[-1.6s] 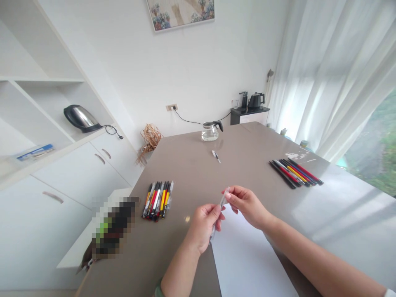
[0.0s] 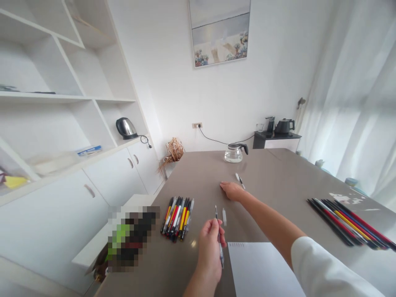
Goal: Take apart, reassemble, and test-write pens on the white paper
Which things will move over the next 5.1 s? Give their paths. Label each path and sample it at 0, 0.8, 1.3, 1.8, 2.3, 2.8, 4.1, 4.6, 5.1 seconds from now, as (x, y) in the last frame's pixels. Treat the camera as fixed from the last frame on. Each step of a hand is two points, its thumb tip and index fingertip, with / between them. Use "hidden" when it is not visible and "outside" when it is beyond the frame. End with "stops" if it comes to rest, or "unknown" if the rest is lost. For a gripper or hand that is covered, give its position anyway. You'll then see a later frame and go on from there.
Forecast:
clear pen barrel: (221, 251) (224, 250) (231, 260) (233, 256) (238, 255) (249, 237) (245, 241) (241, 237) (246, 238)
black ink refill: (217, 216) (222, 220) (234, 219) (251, 219) (252, 218) stops
left hand: (216, 219)/(221, 223) (223, 223)/(227, 227) (235, 230)/(238, 237) (235, 233)/(238, 229) (241, 236)/(233, 221) (240, 232)/(251, 238) (247, 242)/(248, 240) (243, 237)/(243, 236) (246, 238)/(246, 241)

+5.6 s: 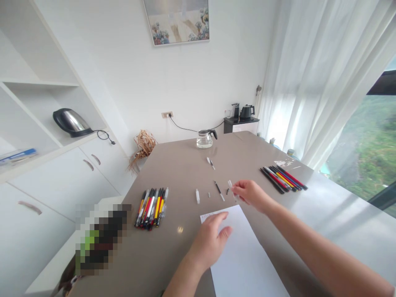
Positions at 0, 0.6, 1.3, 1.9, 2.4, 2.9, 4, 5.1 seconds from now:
clear pen barrel: (233, 191) (249, 186) (249, 186) (249, 186) (247, 183) (216, 217) (217, 212) (207, 211)
small clear pen clicker piece: hidden (235, 189) (235, 189) (235, 189) (235, 189) (235, 189) (221, 204) hidden
left hand: (231, 229)/(231, 217) (240, 261)/(240, 235) (240, 259)/(240, 235) (237, 253)/(237, 233) (236, 246)/(236, 228) (220, 213)/(221, 211) (218, 215)/(220, 206) (207, 206)/(210, 204)
right hand: (235, 191)/(236, 197) (253, 182)/(257, 188) (253, 205)/(260, 213) (253, 179)/(253, 181) (246, 183)/(250, 187) (223, 205)/(224, 212) (225, 204)/(221, 204) (228, 190)/(230, 192)

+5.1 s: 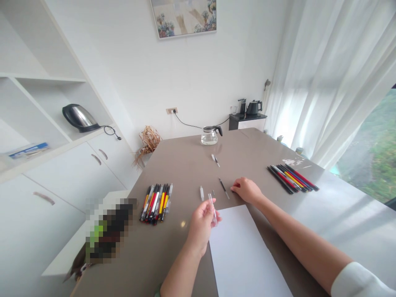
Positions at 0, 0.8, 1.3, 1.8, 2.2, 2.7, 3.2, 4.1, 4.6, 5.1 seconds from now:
clear pen barrel: (212, 209) (219, 212) (219, 211) (213, 210) (209, 207) (214, 206) (218, 208) (212, 210) (205, 206) (210, 207)
black ink refill: (224, 188) (224, 188) (224, 188) (224, 188) (225, 187) (231, 169) (234, 176) (212, 195) (200, 193) (206, 192)
small metal spring: (213, 192) (213, 192) (213, 192) (213, 192) (213, 192) (213, 192) (213, 192) hidden hidden (213, 172)
small black pen plunger: (233, 191) (221, 201) (220, 198) hidden hidden hidden hidden hidden hidden hidden
left hand: (213, 204)/(216, 201) (223, 211)/(222, 205) (221, 210)/(222, 205) (215, 205)/(216, 200) (209, 203)/(212, 198) (216, 206)/(217, 200) (219, 209)/(220, 201) (214, 206)/(217, 204) (207, 203)/(207, 199) (213, 206)/(213, 202)
right hand: (233, 188)/(235, 190) (223, 196)/(223, 197) (225, 192)/(223, 196) (229, 184)/(230, 189) (233, 191)/(232, 193) (236, 175)/(231, 169) (234, 177)/(225, 177) (227, 194)/(214, 187) (212, 192)/(216, 192) (217, 178)/(213, 176)

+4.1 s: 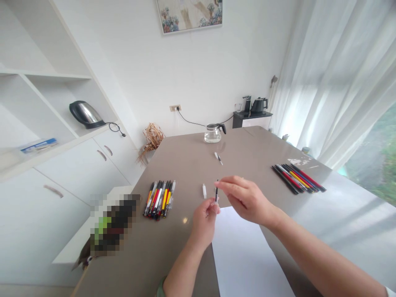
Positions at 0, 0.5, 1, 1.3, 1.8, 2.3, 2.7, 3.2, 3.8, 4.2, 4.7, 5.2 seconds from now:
clear pen barrel: (215, 208) (208, 204) (213, 204) (218, 207) (218, 206) (207, 202) (200, 199) (209, 202) (214, 204) (211, 204) stops
frosted pen grip section: (204, 191) (204, 191) (204, 191) (204, 191) (204, 191) (204, 189) (205, 188) (227, 166) (225, 170) (226, 174) (221, 181) (221, 182)
black ink refill: (217, 192) (202, 190) (208, 190) (219, 193) (218, 191) (204, 187) (196, 185) (207, 187) (220, 189) (219, 191) (217, 193) (216, 193)
small metal spring: hidden hidden (216, 170) (219, 174) (218, 178) (202, 176) (194, 174) (208, 176) hidden hidden hidden hidden
left hand: (217, 204)/(219, 201) (210, 201)/(210, 196) (215, 204)/(216, 199) (221, 208)/(221, 203) (220, 207)/(222, 203) (209, 199)/(209, 194) (202, 196)/(201, 191) (211, 201)/(211, 195) (217, 204)/(218, 199) (213, 204)/(215, 197) stops
right hand: (230, 192)/(217, 185) (215, 190)/(218, 190) (220, 176)/(216, 174) (224, 172)/(220, 171) (221, 177)/(216, 176) (218, 174)/(217, 173) (203, 192)/(208, 192) (228, 168)/(228, 166) (229, 172)/(228, 170) (229, 177)/(228, 176) (222, 185)/(223, 183) (222, 187)/(222, 186)

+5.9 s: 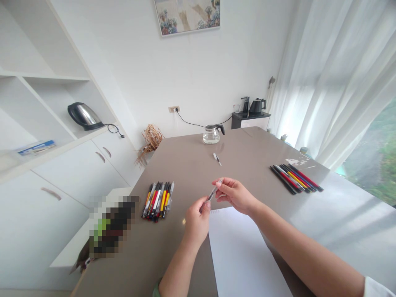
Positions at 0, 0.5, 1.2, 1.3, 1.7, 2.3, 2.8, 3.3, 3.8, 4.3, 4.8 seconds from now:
clear pen barrel: (206, 203) (206, 205) (206, 204) (206, 204) (207, 204) (207, 203) (208, 202) (206, 205) (211, 185) (263, 168) (263, 170)
frosted pen grip section: (217, 187) (217, 186) (217, 188) (217, 188) (217, 188) (217, 189) (217, 188) (195, 185) (193, 193) (251, 185) (250, 183)
black ink refill: (211, 196) (211, 196) (211, 196) (211, 196) (211, 196) (211, 197) (212, 197) (200, 195) (204, 188) hidden hidden
left hand: (209, 203)/(211, 197) (210, 204)/(212, 197) (210, 204)/(211, 197) (210, 204)/(211, 198) (210, 204)/(211, 198) (210, 203)/(210, 198) (210, 202)/(212, 199) (206, 200)/(209, 202) (209, 202)/(211, 197) (242, 255)/(245, 237) (242, 257)/(245, 237)
right hand: (219, 185)/(214, 184) (220, 183)/(219, 191) (221, 181)/(222, 188) (222, 180)/(223, 188) (222, 180)/(223, 188) (221, 182)/(222, 187) (222, 182)/(221, 187) (216, 187)/(214, 188) (221, 182)/(218, 182) (273, 151)/(262, 153) (277, 153)/(267, 157)

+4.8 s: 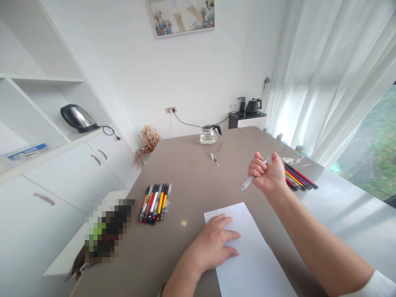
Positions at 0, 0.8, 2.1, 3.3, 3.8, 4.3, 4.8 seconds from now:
clear pen barrel: (259, 170) (258, 170) (242, 203) (238, 203) stops
frosted pen grip section: (247, 183) (246, 182) (224, 207) stops
left hand: (239, 257)/(243, 237) (240, 262)/(241, 235) (235, 257)/(233, 226) (234, 257)/(233, 224) stops
right hand: (272, 153)/(262, 157) (267, 154)/(261, 155) (224, 207)/(222, 210) stops

